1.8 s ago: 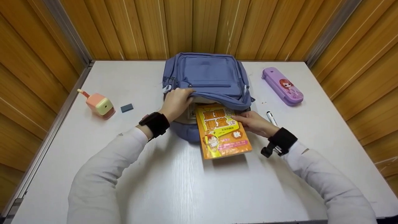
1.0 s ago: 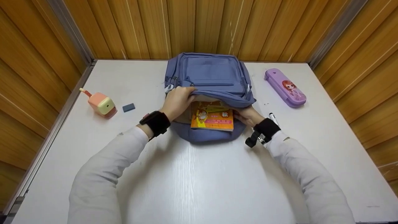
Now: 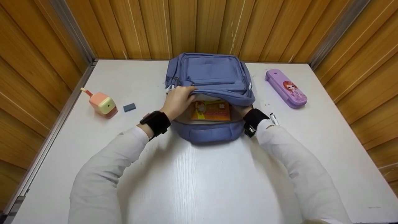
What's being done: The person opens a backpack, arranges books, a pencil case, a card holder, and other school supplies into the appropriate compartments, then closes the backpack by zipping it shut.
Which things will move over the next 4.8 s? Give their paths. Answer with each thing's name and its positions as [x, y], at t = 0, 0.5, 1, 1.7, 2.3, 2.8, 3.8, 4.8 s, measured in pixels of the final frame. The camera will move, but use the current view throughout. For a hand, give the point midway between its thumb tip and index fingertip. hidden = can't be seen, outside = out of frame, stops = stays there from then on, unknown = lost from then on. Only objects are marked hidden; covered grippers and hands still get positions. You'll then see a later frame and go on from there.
left hand: [200, 94] [200, 95] [200, 95] [199, 108] [200, 118] stops

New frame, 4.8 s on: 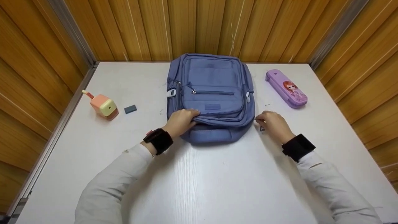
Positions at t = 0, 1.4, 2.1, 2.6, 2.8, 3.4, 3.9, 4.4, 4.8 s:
left hand: [201, 121] [201, 119] [201, 118] [201, 119] [201, 118] [200, 120] [214, 129] stops
right hand: [260, 124] [239, 133] [213, 133] [214, 132] [220, 128] [225, 123] stops

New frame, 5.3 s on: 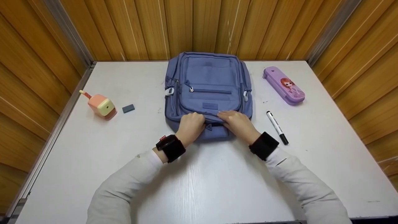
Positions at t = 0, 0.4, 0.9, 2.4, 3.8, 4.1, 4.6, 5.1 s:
left hand: [205, 125] [195, 127] [189, 128] [164, 111] [163, 92] [163, 92] [164, 92] [170, 86]

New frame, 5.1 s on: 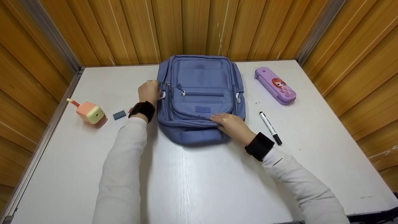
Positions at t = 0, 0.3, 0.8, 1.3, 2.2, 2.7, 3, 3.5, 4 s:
left hand: [162, 91] [169, 86] [169, 87] [168, 86] [168, 92] [169, 101] [167, 105] [166, 111] [169, 115]

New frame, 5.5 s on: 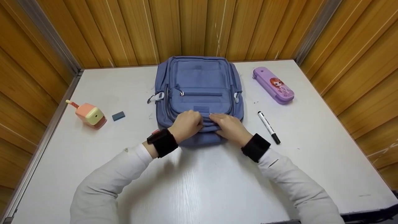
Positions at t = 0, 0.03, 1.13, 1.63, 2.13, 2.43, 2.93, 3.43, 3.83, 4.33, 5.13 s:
left hand: [203, 129] [203, 129] [195, 122] stops
right hand: [216, 125] [216, 125] [216, 125] [212, 125] [205, 130] [206, 131] [212, 133] [236, 128] [242, 121] [242, 110] [244, 95]

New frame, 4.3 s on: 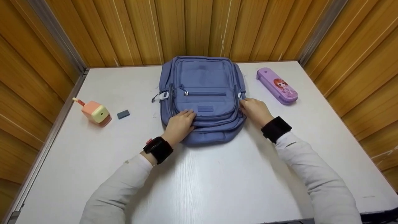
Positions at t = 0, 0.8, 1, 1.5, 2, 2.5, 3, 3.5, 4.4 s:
left hand: [198, 122] [197, 123] [197, 123] [197, 123] [197, 123] [197, 123] [197, 123] [197, 123] [170, 112]
right hand: [246, 110] [248, 95] [247, 91] [246, 86] [244, 85] [241, 92] [216, 114] [216, 121] [217, 111]

